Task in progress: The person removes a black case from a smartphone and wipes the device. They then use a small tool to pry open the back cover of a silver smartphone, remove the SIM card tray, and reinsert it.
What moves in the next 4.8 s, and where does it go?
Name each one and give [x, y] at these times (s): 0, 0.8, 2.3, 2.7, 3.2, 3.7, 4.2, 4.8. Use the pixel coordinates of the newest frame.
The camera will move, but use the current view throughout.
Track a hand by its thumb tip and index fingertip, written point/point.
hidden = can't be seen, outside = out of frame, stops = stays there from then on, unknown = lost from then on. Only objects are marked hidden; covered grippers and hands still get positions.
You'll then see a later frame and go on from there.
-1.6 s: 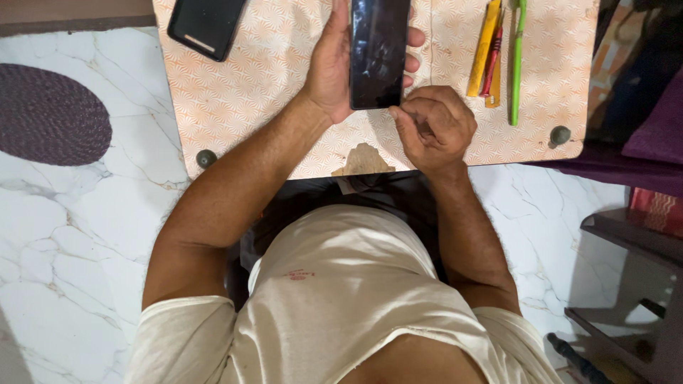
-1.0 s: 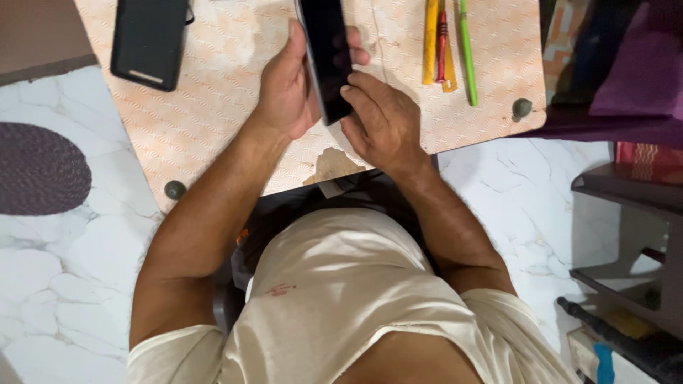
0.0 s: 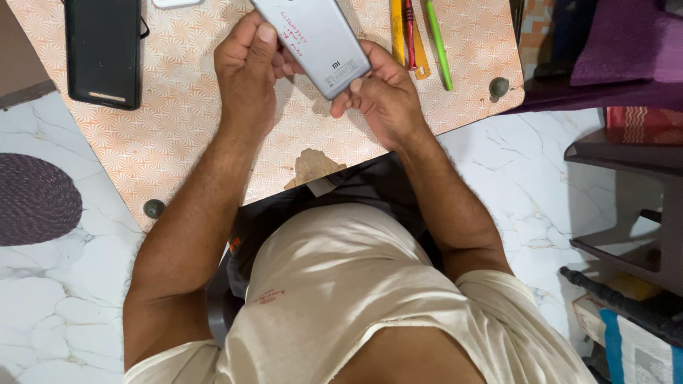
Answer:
silver smartphone: [311, 34] [312, 35] [312, 35] [312, 35] [291, 53] [259, 52] [251, 67] [258, 78]
left hand: [264, 29]/[293, 17] [263, 30]/[293, 13] [265, 29]/[293, 12] [264, 30]/[292, 15] [265, 21]/outside [248, 41]/[275, 50] [239, 45]/[265, 54] [256, 62]/[270, 71]
right hand: [354, 84]/[337, 46] [353, 87]/[336, 48] [353, 90]/[338, 51] [352, 89]/[337, 50] [319, 122]/[320, 108] [373, 180]/[380, 177] [427, 138]/[428, 140] [385, 142]/[387, 143]

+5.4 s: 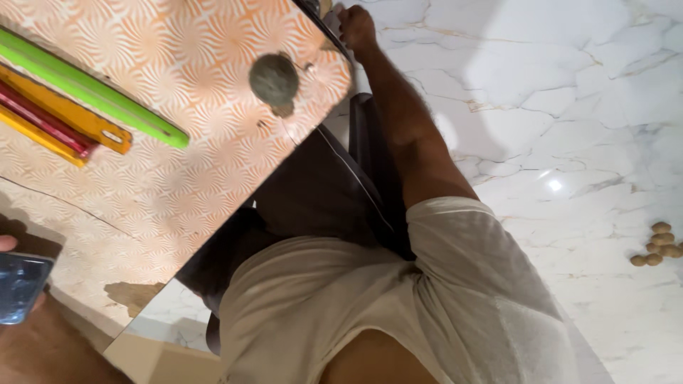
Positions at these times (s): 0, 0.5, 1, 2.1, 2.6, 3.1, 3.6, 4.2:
silver smartphone: [17, 286] [30, 282] [31, 295] outside outside outside outside outside
left hand: outside/[30, 242] outside/[39, 241] [15, 279]/[52, 243] outside outside outside [6, 379]/outside [60, 341]/outside
right hand: outside/[332, 11] outside/[333, 10] outside outside outside outside outside outside

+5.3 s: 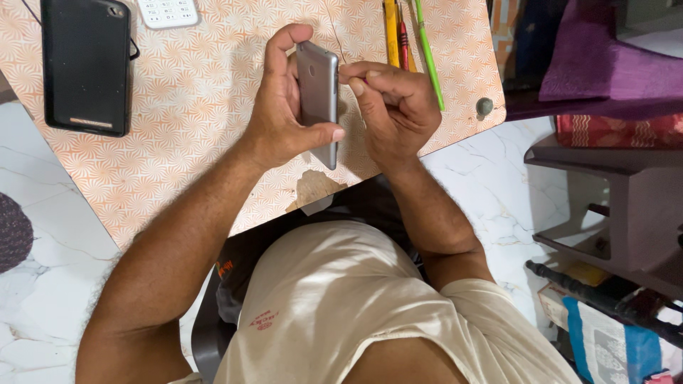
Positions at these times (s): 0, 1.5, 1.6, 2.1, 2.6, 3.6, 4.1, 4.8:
silver smartphone: [319, 101] [313, 98] [312, 97] [309, 96] [307, 95] [305, 94] [301, 93] [311, 95]
left hand: [344, 130]/[302, 35] [335, 121]/[296, 28] [333, 119]/[294, 30] [331, 117]/[299, 25] [333, 116]/[298, 26] [331, 115]/[296, 27] [336, 110]/[285, 25] [341, 119]/[294, 35]
right hand: [360, 84]/[376, 77] [346, 67]/[351, 64] [345, 62]/[349, 59] [339, 60]/[342, 51] [334, 53]/[342, 47] [329, 53]/[331, 46] [354, 61]/[367, 51] [353, 77]/[372, 69]

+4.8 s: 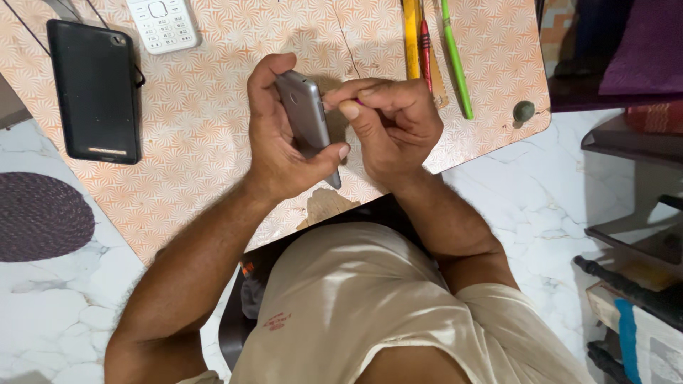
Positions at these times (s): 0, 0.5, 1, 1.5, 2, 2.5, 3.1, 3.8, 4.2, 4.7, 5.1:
left hand: [344, 145]/[287, 66] [340, 143]/[286, 63] [342, 144]/[290, 65] [342, 144]/[288, 67] [333, 138]/[284, 61] [332, 133]/[284, 56] [329, 133]/[285, 51] [329, 133]/[286, 50] [329, 138]/[289, 52] [326, 137]/[282, 52] [327, 135]/[283, 52]
right hand: [352, 105]/[372, 98] [349, 109]/[368, 100] [349, 108]/[368, 101] [339, 104]/[348, 105] [331, 96]/[334, 102] [318, 89]/[320, 93] [316, 86]/[317, 87] [315, 89]/[309, 90] [305, 89]/[307, 85] [306, 89]/[308, 78] [304, 91]/[304, 86]

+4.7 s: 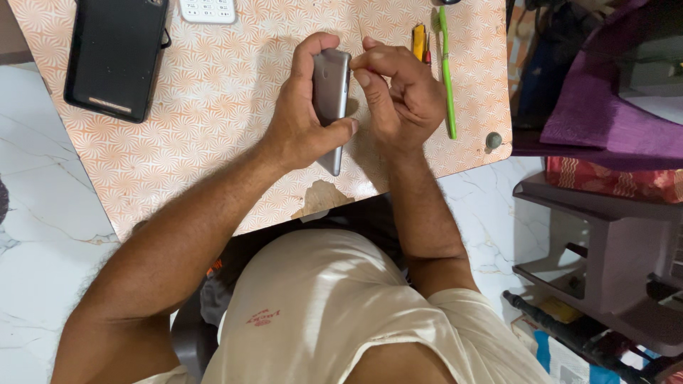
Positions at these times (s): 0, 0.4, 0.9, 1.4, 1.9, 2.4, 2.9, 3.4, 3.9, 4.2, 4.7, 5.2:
right hand: [359, 70]/[369, 59] [357, 71]/[366, 65] [358, 70]/[371, 66] [364, 70]/[377, 63] [366, 71]/[378, 63] [367, 71]/[381, 64] [368, 71]/[377, 63] [362, 70]/[373, 68] [359, 73]/[373, 73] [360, 73]/[372, 73] [363, 70]/[371, 68] [365, 70]/[373, 66]

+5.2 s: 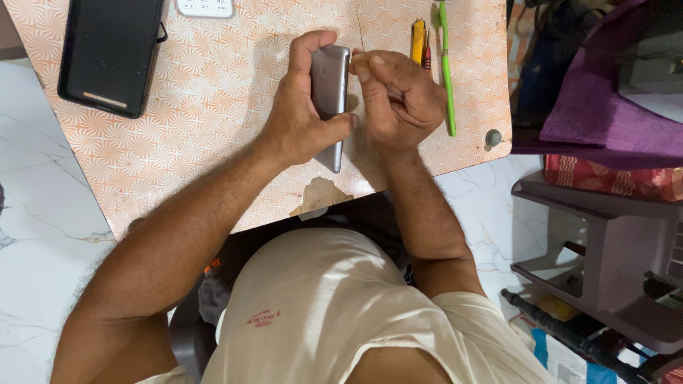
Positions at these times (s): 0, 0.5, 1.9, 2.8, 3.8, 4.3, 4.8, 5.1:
silver smartphone: [331, 103] [331, 105] [329, 104] [324, 84] [372, 129] [368, 135] [362, 135] [363, 137]
left hand: [348, 119]/[329, 35] [350, 120]/[331, 38] [347, 120]/[332, 33] [325, 79]/outside [347, 100]/[348, 106] [340, 119]/[349, 115] [324, 113]/[325, 123] [326, 116]/[328, 123]
right hand: [366, 65]/[374, 62] [366, 65]/[373, 61] [376, 69]/[389, 62] [322, 150]/[342, 60] [366, 176]/[364, 101] [364, 180]/[362, 110] [358, 178]/[359, 113] [358, 177]/[358, 115]

